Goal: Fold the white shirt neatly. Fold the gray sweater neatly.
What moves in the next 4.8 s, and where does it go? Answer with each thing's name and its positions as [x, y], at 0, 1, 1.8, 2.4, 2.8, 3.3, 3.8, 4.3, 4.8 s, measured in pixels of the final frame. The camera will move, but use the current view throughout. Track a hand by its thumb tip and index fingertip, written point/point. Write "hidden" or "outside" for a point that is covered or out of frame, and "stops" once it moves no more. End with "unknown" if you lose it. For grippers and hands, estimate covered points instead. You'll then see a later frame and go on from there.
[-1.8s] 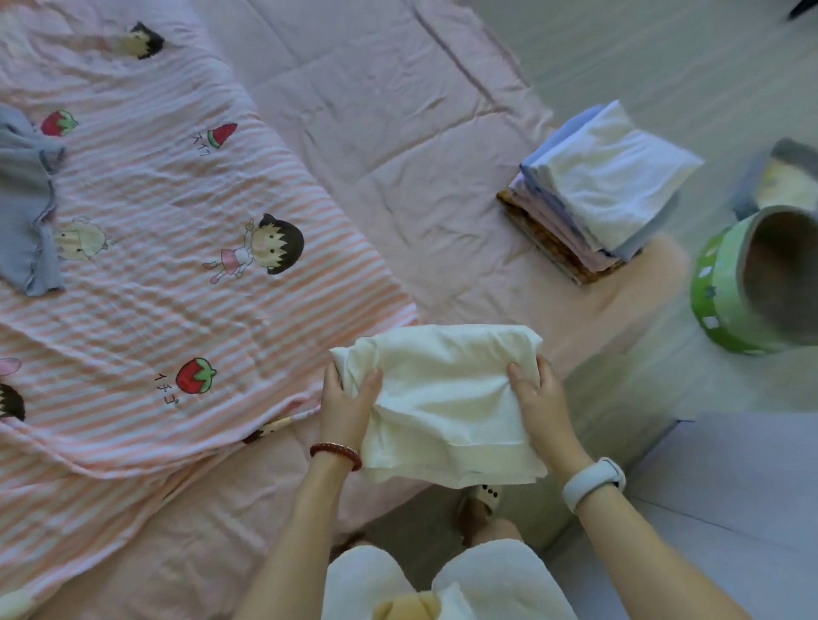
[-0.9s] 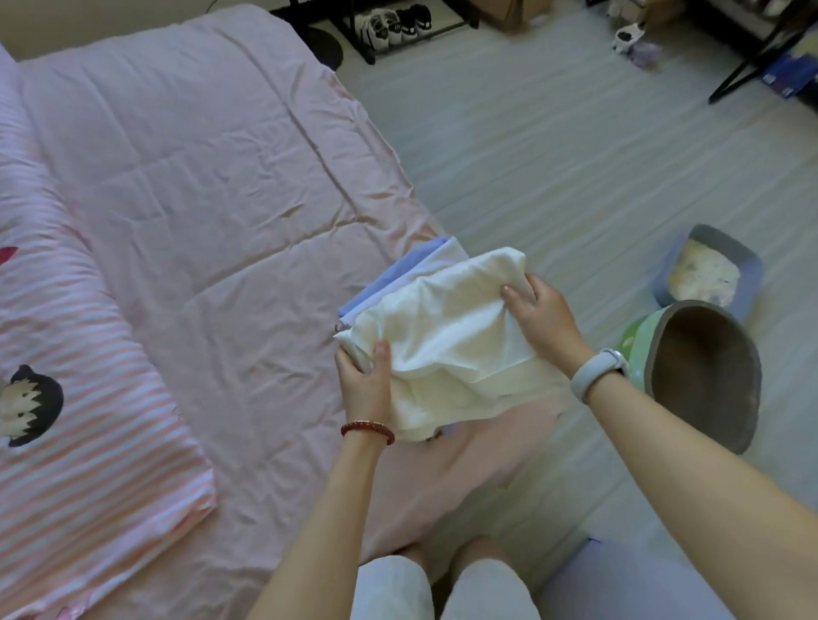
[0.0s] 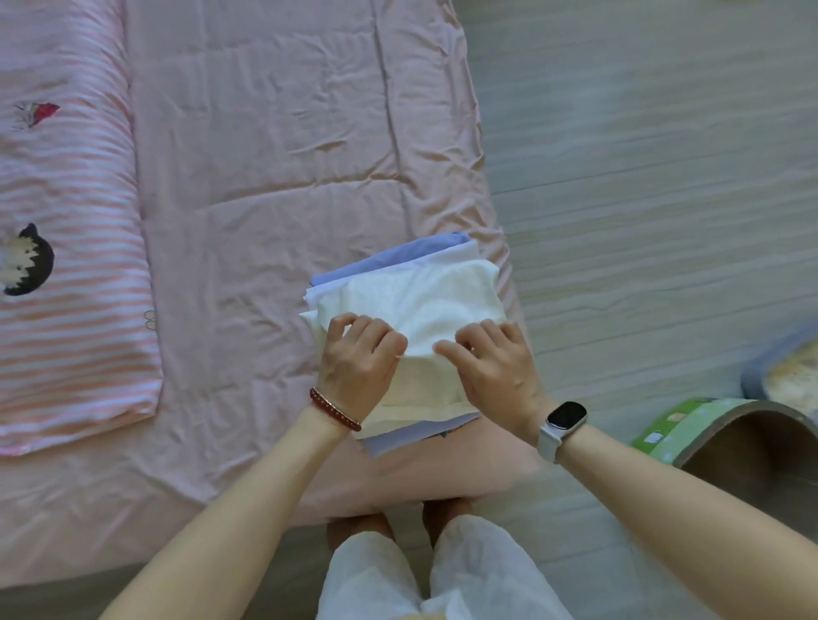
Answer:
left hand: [379, 331]/[393, 345] [397, 364]/[378, 316] outside outside outside outside outside outside outside
right hand: [476, 348]/[445, 341] [438, 357]/[433, 320] outside outside outside outside outside outside outside

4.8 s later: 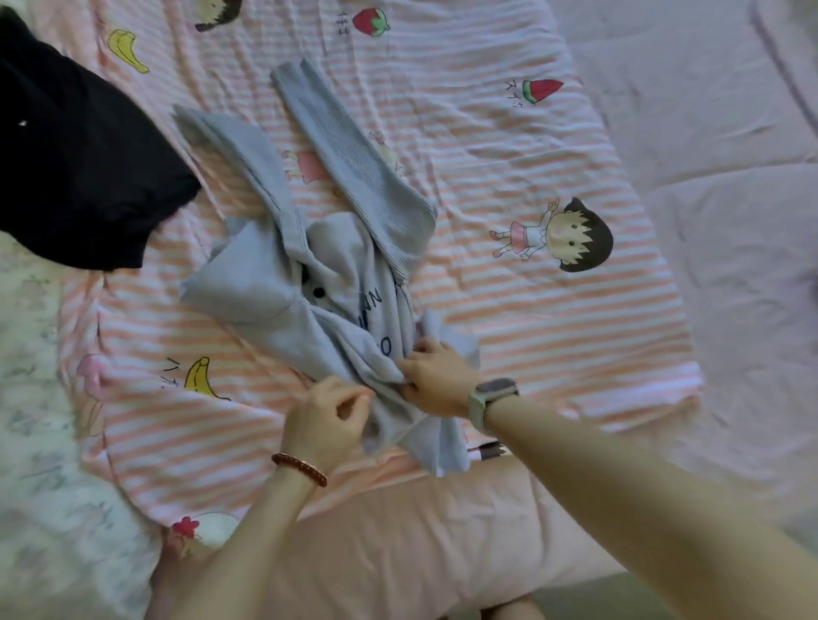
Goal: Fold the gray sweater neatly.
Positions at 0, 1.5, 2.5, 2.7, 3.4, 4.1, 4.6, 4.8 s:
gray sweater with black lettering: [345, 300] [343, 357] hidden hidden hidden [373, 309] [381, 299] [412, 287]
left hand: [368, 393]/[371, 394] [189, 298]/[193, 320] unknown
right hand: [393, 376]/[402, 381] [296, 255]/[317, 268] unknown

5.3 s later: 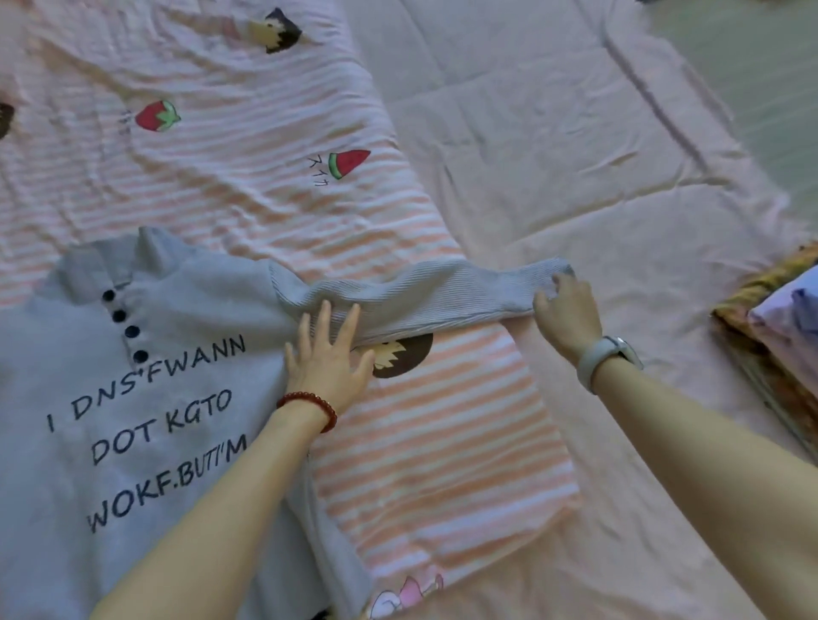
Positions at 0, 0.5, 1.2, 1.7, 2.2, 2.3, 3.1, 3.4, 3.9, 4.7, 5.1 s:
gray sweater with black lettering: [166, 441] [168, 423] [130, 445] [155, 459] [163, 460] [158, 466] [155, 494] [155, 494] [150, 492] [156, 491] [179, 481]
left hand: [370, 345]/[354, 299] [376, 289]/[357, 252] [167, 314]/[182, 305] [96, 595]/[94, 573] outside outside outside outside outside outside outside
right hand: [542, 294]/[546, 287] [541, 288]/[544, 270] [429, 214]/[440, 181] [249, 507]/[267, 463] [364, 554]/[353, 562] [373, 541]/[374, 540] outside/[193, 568] outside/[150, 589] outside outside outside

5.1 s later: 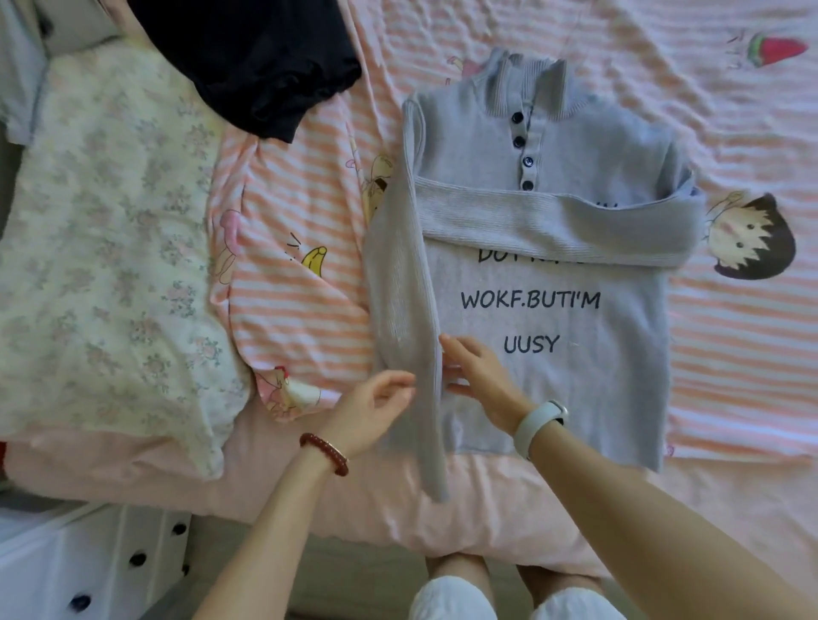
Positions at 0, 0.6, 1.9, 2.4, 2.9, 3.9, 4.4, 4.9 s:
gray sweater with black lettering: [527, 275] [522, 276] [523, 275] [519, 277] [524, 279] [517, 277] [518, 315] [532, 289]
left hand: [409, 392]/[418, 379] [509, 264]/[517, 219] [437, 245]/[443, 240] [434, 238]/[442, 239] [408, 301]/[394, 307] [403, 339]/[400, 352] [381, 439]/[380, 462] [376, 329]/[383, 338]
right hand: [438, 335]/[431, 346] [563, 327]/[559, 325] [574, 213]/[574, 217] [576, 203]/[572, 214] [589, 259]/[600, 258] [656, 372]/[650, 380] [665, 453]/[665, 482] [721, 344]/[720, 356]

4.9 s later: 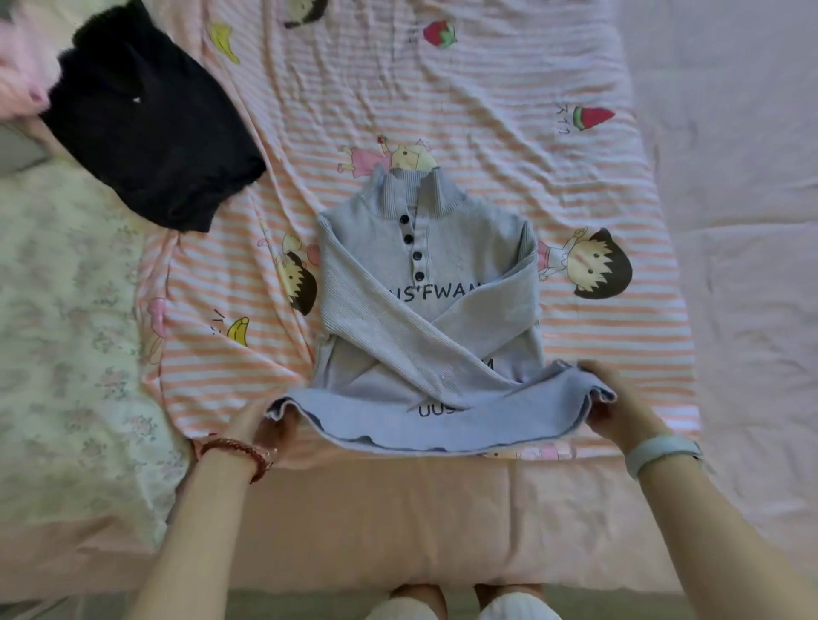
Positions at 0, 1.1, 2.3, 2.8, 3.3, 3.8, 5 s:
gray sweater with black lettering: [429, 332] [417, 254] [341, 251] [345, 262] [345, 263] [344, 264] [458, 315]
left hand: [288, 389]/[292, 396] [321, 294]/[311, 306] [297, 269]/[292, 278] [362, 298]/[354, 276] [363, 307]/[354, 278] [354, 302]/[344, 279] [397, 362]/[363, 332]
right hand: [569, 361]/[571, 370] [525, 275]/[526, 286] [369, 298]/[362, 290] [360, 210]/[349, 191] [328, 229]/[331, 224] [310, 200]/[308, 200] [487, 289]/[500, 291]

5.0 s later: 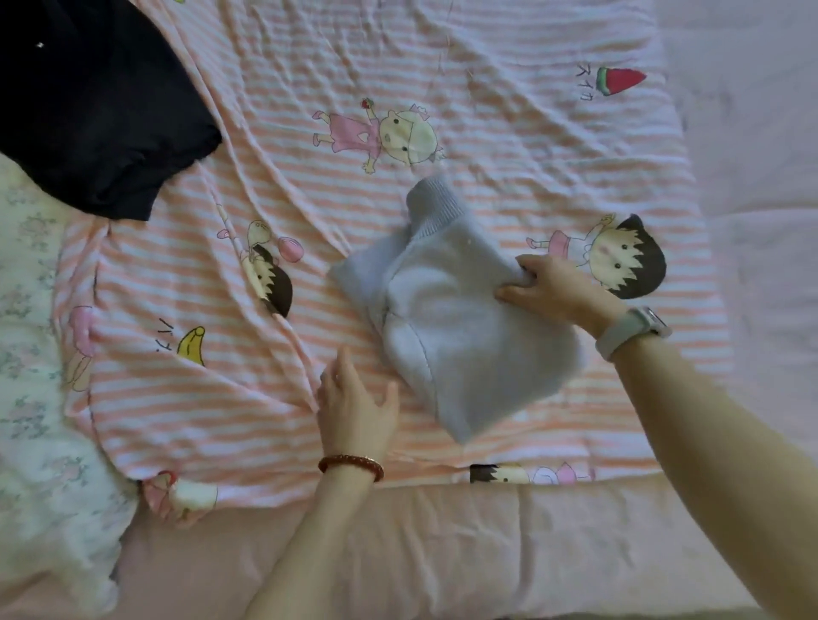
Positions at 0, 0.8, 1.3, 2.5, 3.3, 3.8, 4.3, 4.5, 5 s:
gray sweater with black lettering: [463, 320] [485, 324] [562, 525] outside outside outside stops
left hand: [390, 380]/[347, 343] [456, 270]/[417, 232] [490, 471]/[472, 454] outside outside outside outside outside outside
right hand: [498, 288]/[514, 290] [539, 345]/[559, 342] [663, 541]/[667, 518] outside outside outside outside outside outside

